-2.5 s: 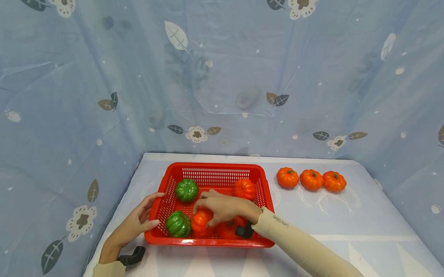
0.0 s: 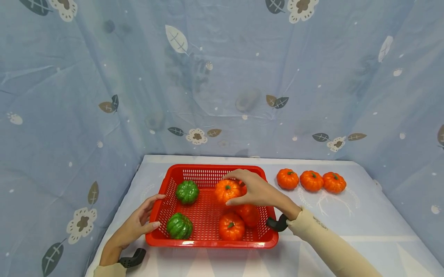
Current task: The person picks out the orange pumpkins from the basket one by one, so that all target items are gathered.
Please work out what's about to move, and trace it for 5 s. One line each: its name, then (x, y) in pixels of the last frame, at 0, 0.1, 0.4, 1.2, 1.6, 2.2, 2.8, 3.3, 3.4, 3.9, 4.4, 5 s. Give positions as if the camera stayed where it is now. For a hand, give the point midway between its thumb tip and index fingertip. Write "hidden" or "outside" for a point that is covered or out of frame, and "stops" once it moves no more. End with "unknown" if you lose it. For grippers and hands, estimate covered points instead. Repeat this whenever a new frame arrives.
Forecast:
orange pumpkin: (228, 192) (230, 191) (238, 190) (260, 188) (274, 190) (289, 192) (294, 198) stops
right hand: (222, 192) (224, 192) (233, 190) (256, 188) (270, 188) (286, 190) (292, 196) (294, 198) (293, 198) (298, 187) (284, 180) (252, 185)

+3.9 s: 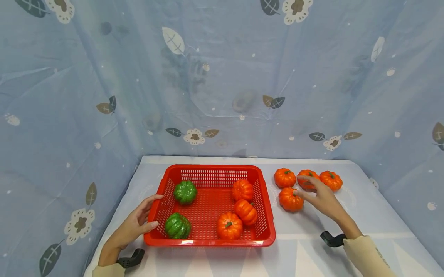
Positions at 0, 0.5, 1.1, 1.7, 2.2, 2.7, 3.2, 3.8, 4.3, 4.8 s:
orange pumpkin: (230, 227) (230, 227) (230, 227) (230, 227) (230, 227) (223, 223) (218, 221) (210, 207) (216, 197) (229, 192)
right hand: (295, 186) (281, 179) (249, 184) (228, 205) (218, 220) (215, 224) (213, 223) (204, 208) (210, 197) (224, 194)

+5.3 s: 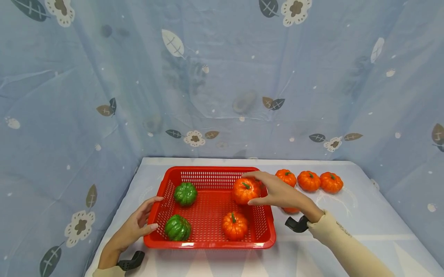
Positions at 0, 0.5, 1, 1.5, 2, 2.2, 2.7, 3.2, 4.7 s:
orange pumpkin: (246, 191) (268, 189) (289, 190) (311, 193) (320, 200) stops
right hand: (244, 190) (267, 189) (288, 189) (310, 192) (318, 198) (316, 199) (317, 196) (310, 181) (232, 188)

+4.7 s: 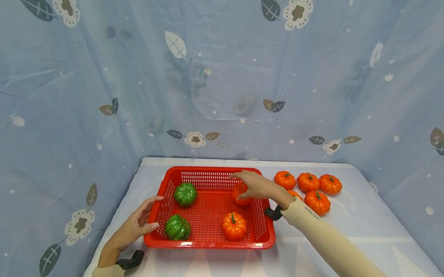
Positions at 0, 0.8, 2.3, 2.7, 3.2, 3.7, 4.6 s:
orange pumpkin: (242, 194) (236, 196) (226, 196) (223, 195) (224, 189) (232, 186) (257, 184)
right hand: (232, 188) (229, 195) (219, 199) (217, 196) (218, 190) (226, 187) (254, 184)

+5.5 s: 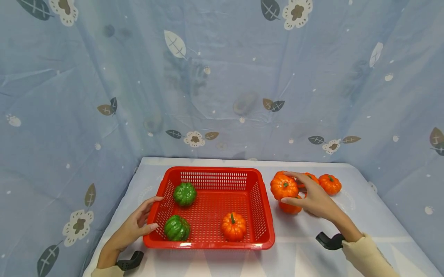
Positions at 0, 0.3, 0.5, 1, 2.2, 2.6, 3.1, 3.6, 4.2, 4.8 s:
orange pumpkin: (284, 187) (294, 190) (301, 192) (320, 195) (343, 202) (342, 205) stops
right hand: (282, 186) (294, 188) (301, 190) (320, 194) (345, 199) (345, 202) (344, 195) (313, 179) (266, 176) (234, 190)

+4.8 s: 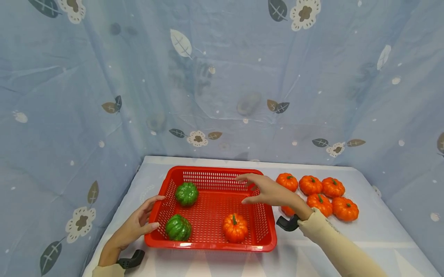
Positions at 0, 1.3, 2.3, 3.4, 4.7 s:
orange pumpkin: (235, 228) (226, 216) (222, 209) (255, 195) (299, 216)
right hand: (236, 191) (222, 213) (217, 210) (249, 194) (296, 215)

